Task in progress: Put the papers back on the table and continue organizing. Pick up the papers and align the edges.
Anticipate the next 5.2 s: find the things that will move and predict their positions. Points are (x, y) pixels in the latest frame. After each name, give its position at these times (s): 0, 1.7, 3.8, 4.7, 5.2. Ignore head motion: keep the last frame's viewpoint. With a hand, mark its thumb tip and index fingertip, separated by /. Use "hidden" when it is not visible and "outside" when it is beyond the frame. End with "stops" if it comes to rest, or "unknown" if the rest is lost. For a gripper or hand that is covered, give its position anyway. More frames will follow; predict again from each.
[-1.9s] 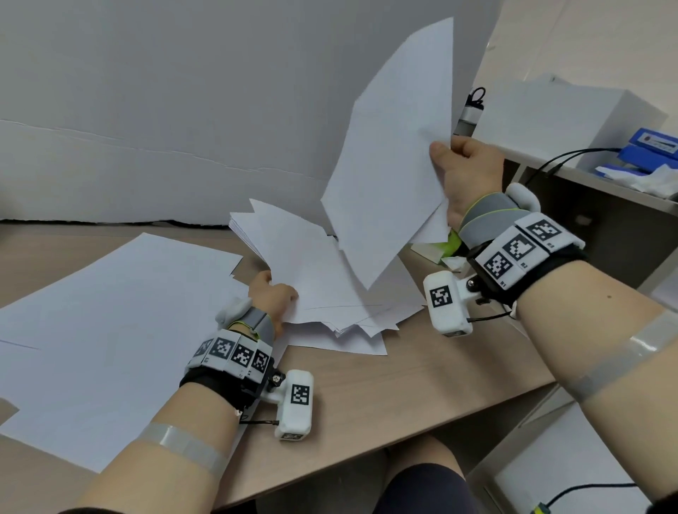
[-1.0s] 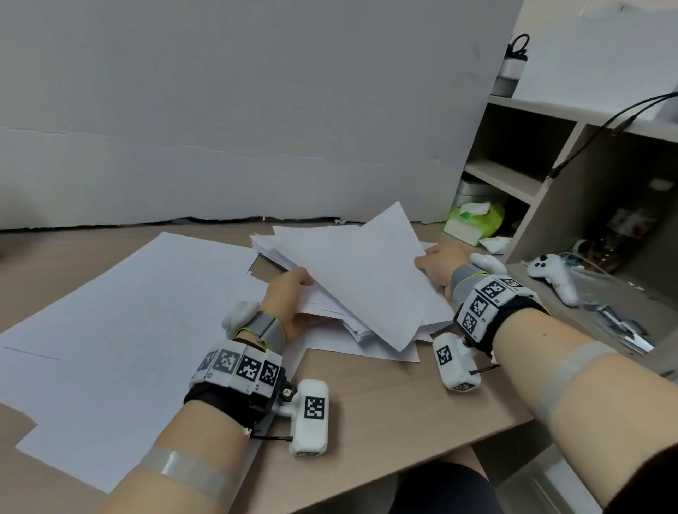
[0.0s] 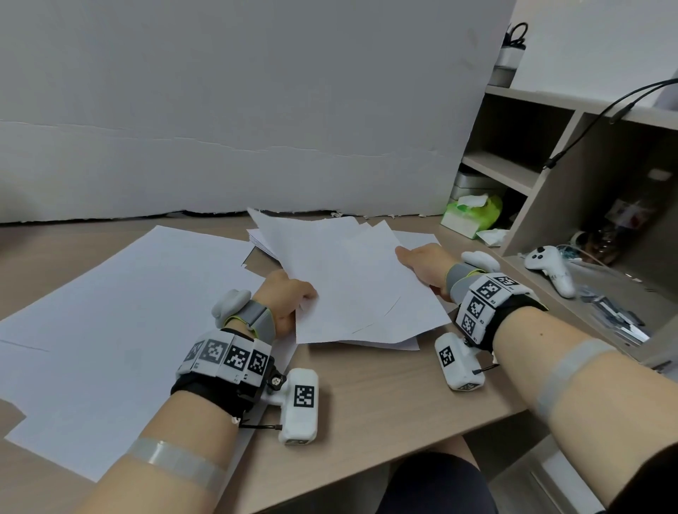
stack of white paper: (347, 281) (281, 211) (301, 227) (302, 287) (300, 295)
few white paper sheets: (387, 343) (364, 314) (447, 157) (314, 277) hidden
left hand: (314, 299)/(314, 288) (270, 264)/(255, 245) (275, 273)/(258, 254) (236, 281)/(249, 295) (254, 314)/(248, 295)
right hand: (404, 248)/(415, 270) (397, 288)/(426, 281) (451, 164)/(467, 166) (348, 264)/(373, 270) (364, 273)/(384, 280)

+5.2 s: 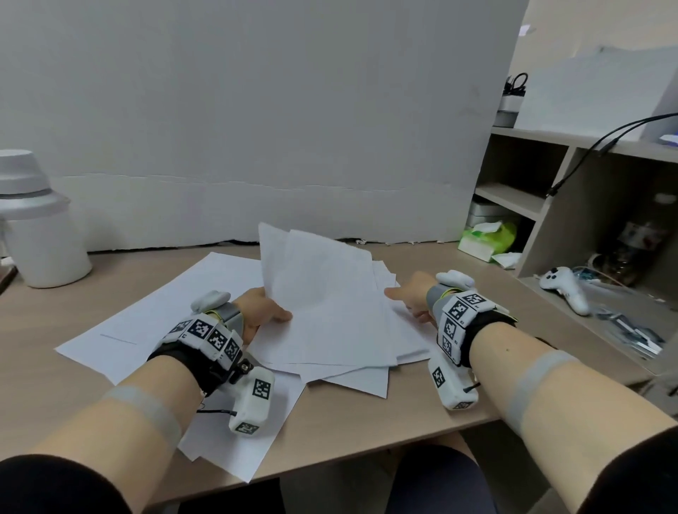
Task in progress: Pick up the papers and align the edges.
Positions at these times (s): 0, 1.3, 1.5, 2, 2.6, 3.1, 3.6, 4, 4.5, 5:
stack of white paper: (328, 307) (323, 218) (311, 192) (319, 206) (315, 207) (315, 210) (306, 194) (314, 206) (322, 197) (330, 192)
left hand: (290, 321)/(285, 308) (284, 248)/(273, 245) (280, 225)/(257, 228) (279, 222)/(273, 198) (273, 216)/(263, 195) (280, 207)/(264, 176) (262, 180)/(246, 164) (278, 198)/(258, 173) (289, 199)/(264, 174) (289, 235)/(292, 229)
right hand: (383, 288)/(401, 295) (377, 220)/(387, 213) (370, 198)/(383, 189) (363, 192)/(378, 180) (356, 210)/(368, 204) (350, 203)/(361, 191) (347, 223)/(359, 214) (355, 212)/(363, 197) (362, 208)/(369, 197) (376, 197)/(384, 183)

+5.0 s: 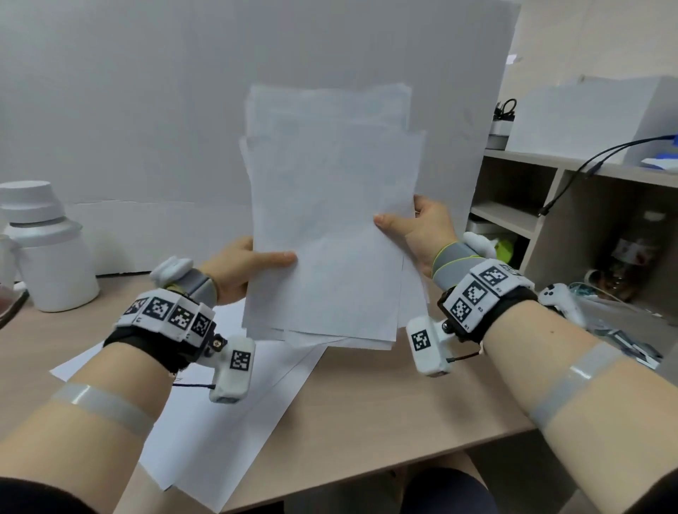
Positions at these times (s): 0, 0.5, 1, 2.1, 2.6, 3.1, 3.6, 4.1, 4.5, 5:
stack of white paper: (332, 217) (335, 242) (295, 215) (236, 213) (240, 225) (240, 245) (238, 237) (241, 249) stops
left hand: (293, 258)/(295, 252) (307, 272)/(303, 266) (277, 236)/(271, 243) (158, 248)/(152, 237) (178, 246)/(171, 241) (191, 273)/(189, 256) (185, 241)/(159, 220) (193, 241)/(164, 224) (181, 243)/(155, 210) (187, 236)/(126, 194)
right hand: (375, 221)/(382, 208) (375, 242)/(377, 231) (377, 238)/(415, 229) (297, 223)/(301, 216) (302, 235)/(303, 225) (296, 245)/(300, 233) (297, 237)/(297, 221) (295, 240)/(300, 222) (299, 230)/(316, 196) (294, 223)/(295, 200)

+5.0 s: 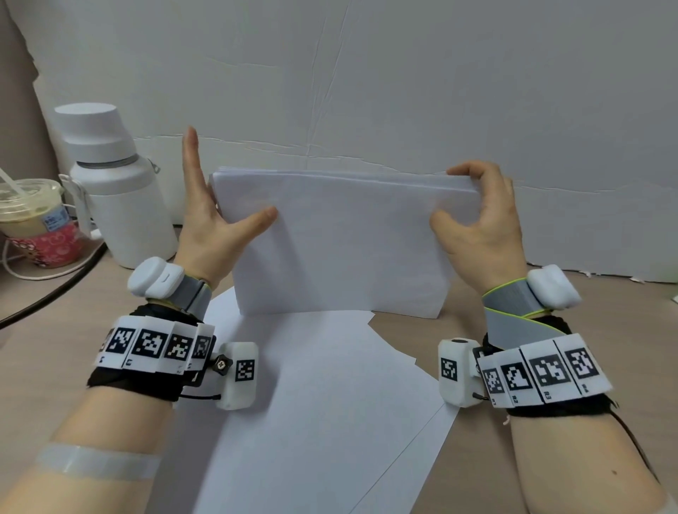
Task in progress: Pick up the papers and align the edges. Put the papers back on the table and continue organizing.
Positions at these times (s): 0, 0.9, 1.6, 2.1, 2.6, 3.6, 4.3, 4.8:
stack of white paper: (344, 244) (348, 243) (349, 242) (350, 241) (353, 236) (355, 232) (358, 227) (359, 174)
left hand: (274, 211)/(196, 138) (275, 214)/(239, 177) (271, 198)/(247, 146) (278, 233)/(266, 208) (269, 252)/(272, 221) (279, 263)/(282, 242) (274, 257)/(280, 233) (305, 215)/(311, 215)
right hand: (440, 212)/(449, 172) (431, 239)/(430, 218) (434, 240)/(427, 224) (429, 243)/(428, 223) (424, 254)/(420, 235) (429, 260)/(422, 242) (437, 251)/(430, 242) (418, 239)/(420, 222)

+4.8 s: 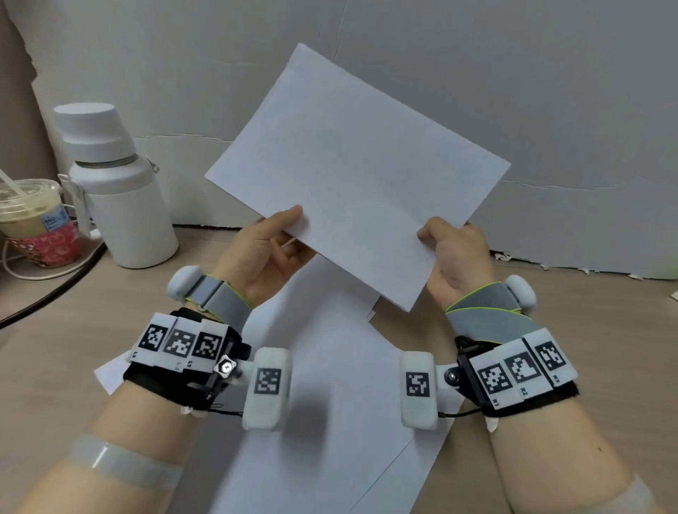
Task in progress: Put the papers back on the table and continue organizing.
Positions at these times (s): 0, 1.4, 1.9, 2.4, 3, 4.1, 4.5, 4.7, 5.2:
stack of white paper: (358, 172) (263, 249) (269, 246) (299, 261) (332, 319) (320, 295) (301, 261) (278, 232) (270, 225)
few white paper sheets: (323, 392) (306, 480) (313, 461) (411, 243) (259, 320) hidden hidden hidden hidden
few white paper sheets: hidden hidden hidden (311, 433) (311, 433) (311, 433) (311, 433) (311, 421) (332, 395)
left hand: (305, 213)/(311, 213) (258, 281)/(251, 272) (256, 280)/(249, 272) (277, 290)/(276, 279) (290, 302)/(296, 289) (282, 324)/(279, 303) (245, 297)/(253, 282) (248, 283)/(248, 259) (251, 276)/(245, 256)
right hand: (418, 237)/(420, 219) (363, 393)/(394, 343) (386, 348)/(410, 328) (466, 211)/(482, 208) (354, 310)/(336, 321) (387, 289)/(393, 241) (415, 324)/(418, 328) (352, 346)/(372, 310) (362, 368)/(403, 329)

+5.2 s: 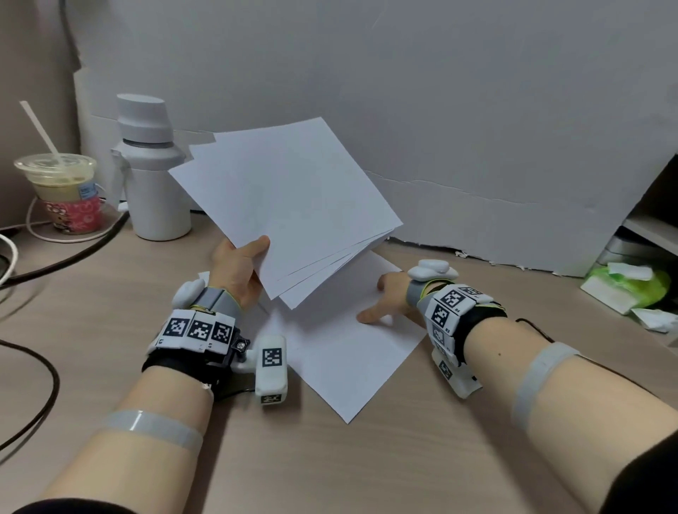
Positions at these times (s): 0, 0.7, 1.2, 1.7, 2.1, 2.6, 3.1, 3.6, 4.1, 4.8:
stack of white paper: (289, 205) (346, 229) (348, 229) (345, 231) (344, 234) (338, 239) (340, 239) (368, 255) (374, 285) (372, 255)
few white paper sheets: (339, 329) (413, 330) (410, 332) (413, 336) (402, 337) (397, 342) (399, 338) (479, 132) (365, 262) hidden
white paper sheet: hidden (481, 411) (442, 427) stops
left hand: (271, 244)/(265, 229) (335, 264)/(329, 250) (335, 265)/(329, 254) (335, 268)/(327, 259) (334, 269)/(327, 258) (331, 272)/(321, 262) (333, 271)/(322, 262) (342, 288)/(339, 272) (351, 281)/(352, 274) (344, 285)/(350, 266)
right hand: (357, 320)/(387, 297) (447, 335)/(475, 322) (440, 335)/(481, 337) (439, 329)/(459, 332) (450, 322)/(462, 319) (417, 316)/(443, 315) (441, 318)/(459, 314) (503, 165)/(508, 162) (426, 289)/(416, 289) (496, 271)/(486, 267)

